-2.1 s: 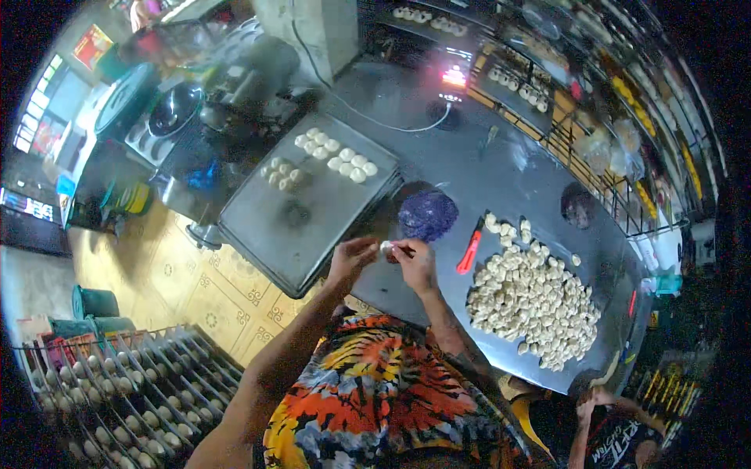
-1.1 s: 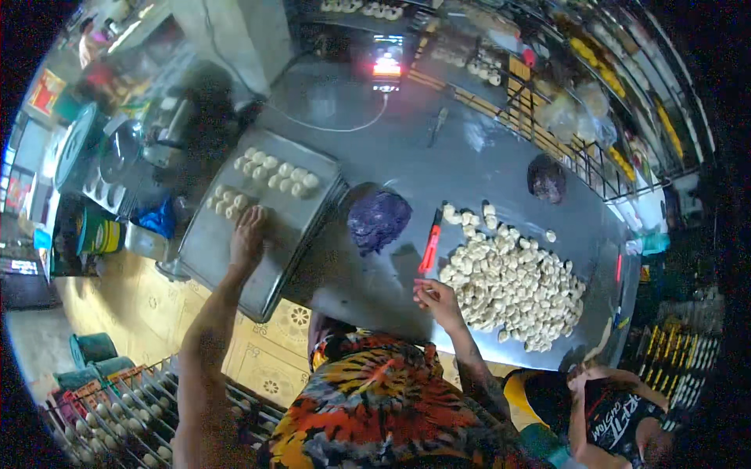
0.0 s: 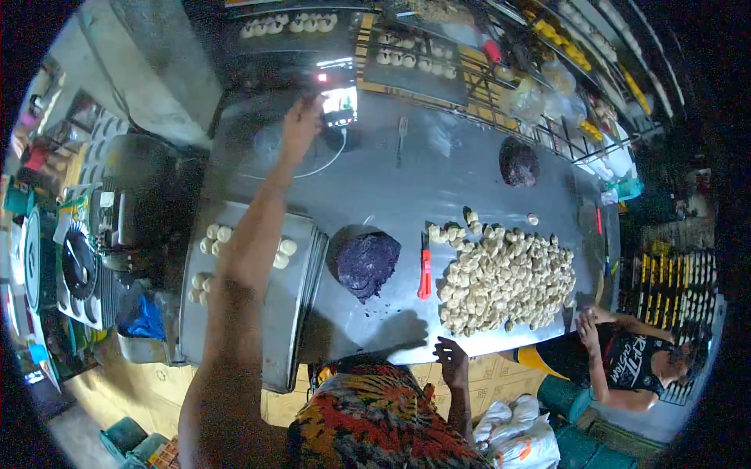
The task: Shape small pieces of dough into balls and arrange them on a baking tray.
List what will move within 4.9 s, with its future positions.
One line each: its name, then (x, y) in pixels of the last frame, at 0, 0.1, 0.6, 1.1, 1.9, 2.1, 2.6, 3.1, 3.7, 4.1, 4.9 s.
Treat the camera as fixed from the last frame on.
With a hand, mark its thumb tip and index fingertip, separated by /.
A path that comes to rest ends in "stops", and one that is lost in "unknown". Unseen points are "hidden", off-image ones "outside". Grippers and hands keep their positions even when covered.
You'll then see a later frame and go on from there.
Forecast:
small white dough piece: hidden hidden hidden hidden (472, 320) (468, 323) hidden hidden hidden (420, 330) (337, 340)
left hand: (326, 114)/(310, 99) (325, 114)/(310, 100) (329, 125)/(311, 107) (318, 119)/(298, 101) (387, 348)/(388, 334) (373, 319)/(370, 306) (316, 107)/(305, 92) (327, 99)/(318, 91) (323, 102)/(314, 86) (403, 313)/(403, 300) (341, 349)/(340, 341)
right hand: (437, 355)/(439, 341) (442, 350)/(443, 337) (466, 334)/(471, 323) (470, 322)/(479, 309) (466, 321)/(469, 315) (462, 323)/(465, 318) (440, 362)/(445, 360) (446, 378)/(449, 377) (440, 381)/(442, 380) (421, 335)/(422, 329) (392, 277)/(390, 265)

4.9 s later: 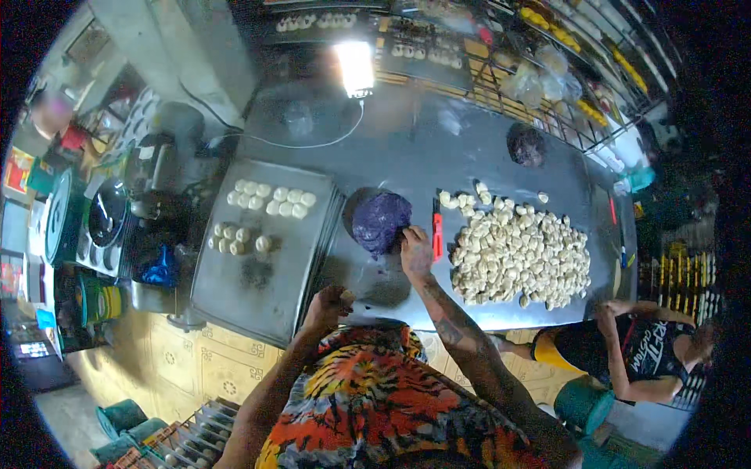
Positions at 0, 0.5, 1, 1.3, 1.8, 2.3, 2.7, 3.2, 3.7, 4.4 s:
small white dough piece: (347, 295) (361, 287) (393, 270) (375, 269) (396, 275) (373, 282) (353, 288) (304, 273) (258, 257) (258, 257)
left hand: (350, 307)/(350, 299) (365, 295)/(366, 293) (390, 273)/(393, 275) (374, 270)/(376, 273) (393, 279)/(394, 272) (401, 303)/(399, 296) (350, 294)/(352, 286) (267, 269)/(264, 248) (297, 275)/(296, 263) (333, 292)/(334, 294)
right hand: (405, 243)/(403, 231) (404, 243)/(401, 237) (401, 268)/(400, 261) (390, 290)/(387, 279) (409, 284)/(405, 270) (407, 301)/(402, 294) (365, 290)/(356, 279) (369, 299)/(365, 282) (461, 255)/(458, 247) (392, 247)/(394, 239)

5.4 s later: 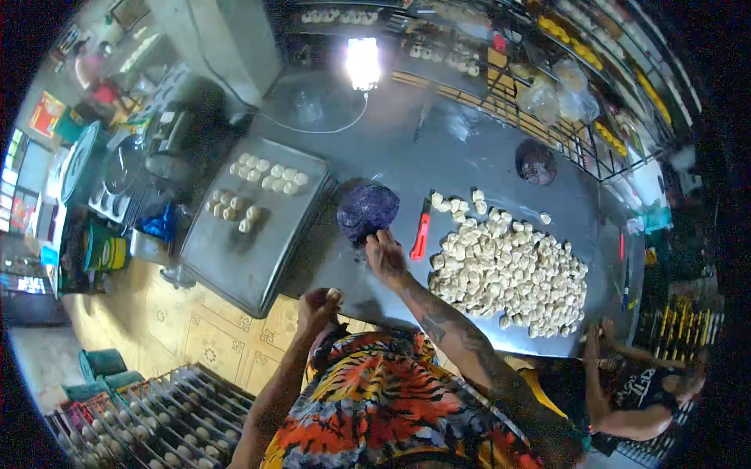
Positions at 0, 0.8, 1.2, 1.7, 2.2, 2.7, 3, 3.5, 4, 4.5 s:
small white dough piece: (334, 294) (339, 256) (368, 266) (344, 265) (318, 265) (281, 233) (263, 217) stops
small white dough piece: hidden hidden hidden hidden hidden hidden (442, 270) (445, 272) (382, 269) (320, 265)
left hand: (334, 295)/(338, 296) (349, 266)/(352, 262) (368, 271)/(370, 266) (372, 297)/(376, 285) (311, 271)/(314, 261) (267, 231)/(272, 217) (270, 233)/(274, 220) (347, 285)/(351, 274) (323, 276)/(328, 270) (322, 273)/(323, 270)
right hand: (371, 245)/(374, 241) (363, 269)/(367, 260) (375, 273)/(378, 260) (378, 292)/(375, 285) (334, 269)/(331, 266) (336, 276)/(335, 265) (438, 279)/(439, 265) (442, 280)/(442, 272) (383, 246)/(386, 238) (386, 244)/(387, 238)

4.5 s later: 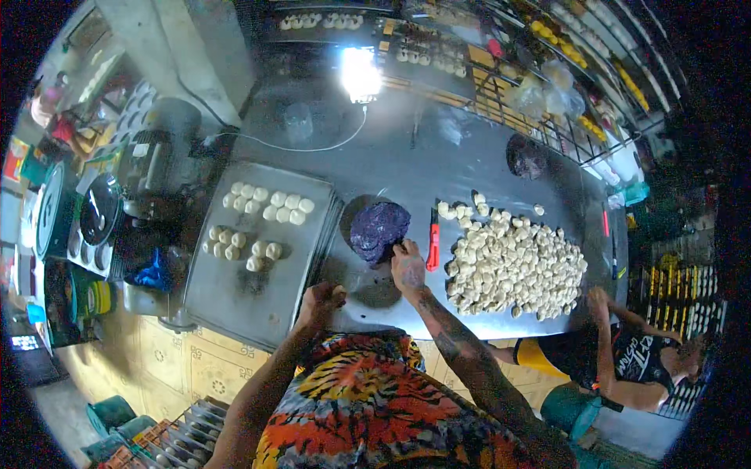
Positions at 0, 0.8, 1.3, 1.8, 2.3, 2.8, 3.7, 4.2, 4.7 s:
small white dough piece: (339, 291) (375, 298) (376, 286) (394, 286) (363, 291) (330, 295) (289, 275) (267, 264) (267, 264)
small white dough piece: hidden hidden hidden hidden hidden hidden (453, 267) (363, 290) (336, 299)
left hand: (343, 299)/(342, 295) (380, 302)/(376, 297) (372, 289)/(374, 288) (387, 288)/(388, 283) (390, 316)/(389, 309) (324, 302)/(324, 292) (273, 274)/(267, 256) (361, 298)/(363, 291) (336, 305)/(336, 303)
right hand: (397, 258)/(397, 251) (394, 273)/(390, 271) (383, 293)/(382, 286) (403, 294)/(403, 287) (399, 315)/(397, 311) (341, 296)/(336, 288) (452, 273)/(453, 268) (389, 270)/(388, 264) (390, 262)/(391, 258)

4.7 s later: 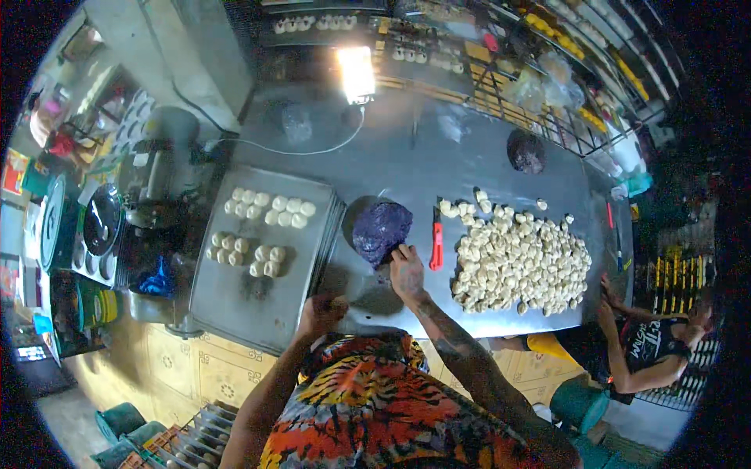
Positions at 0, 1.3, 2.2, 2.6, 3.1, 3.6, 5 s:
small white dough piece: (340, 301) (379, 286) (356, 296) (345, 300) (317, 279) (290, 257) (290, 257)
small white dough piece: hidden hidden hidden hidden hidden (465, 260) (364, 294)
left hand: (340, 307)/(340, 305) (376, 292)/(374, 290) (388, 314)/(388, 301) (343, 307)/(342, 297) (293, 277)/(298, 255) (323, 281)/(320, 267) (367, 296)/(370, 297)
right hand: (394, 263)/(395, 259) (386, 292)/(385, 284) (398, 312)/(396, 309) (356, 297)/(351, 294) (387, 302)/(383, 289) (457, 267)/(459, 261) (391, 265)/(392, 260)

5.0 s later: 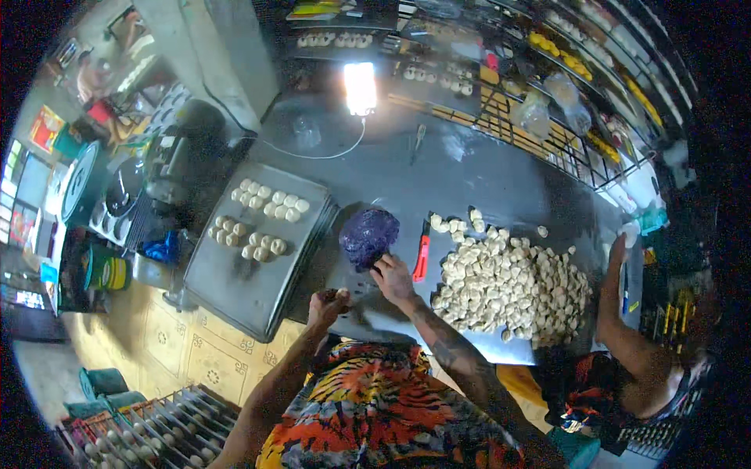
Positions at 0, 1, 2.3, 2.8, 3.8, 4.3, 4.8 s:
small white dough piece: (343, 293) (368, 293) (292, 281) (285, 273) (271, 258) stops
small white dough piece: hidden hidden hidden hidden (358, 282) (321, 278) (344, 302)
left hand: (344, 294)/(349, 298) (361, 297)/(363, 291) (294, 285)/(292, 275) (277, 277)/(278, 254) (352, 299)/(357, 290) (322, 286)/(324, 282) (345, 302)/(350, 302)
right hand: (377, 272)/(378, 267) (372, 300)/(374, 287) (322, 294)/(322, 283) (402, 306)/(402, 295) (367, 287)/(367, 279) (380, 256)/(379, 247) (373, 253)/(375, 253)

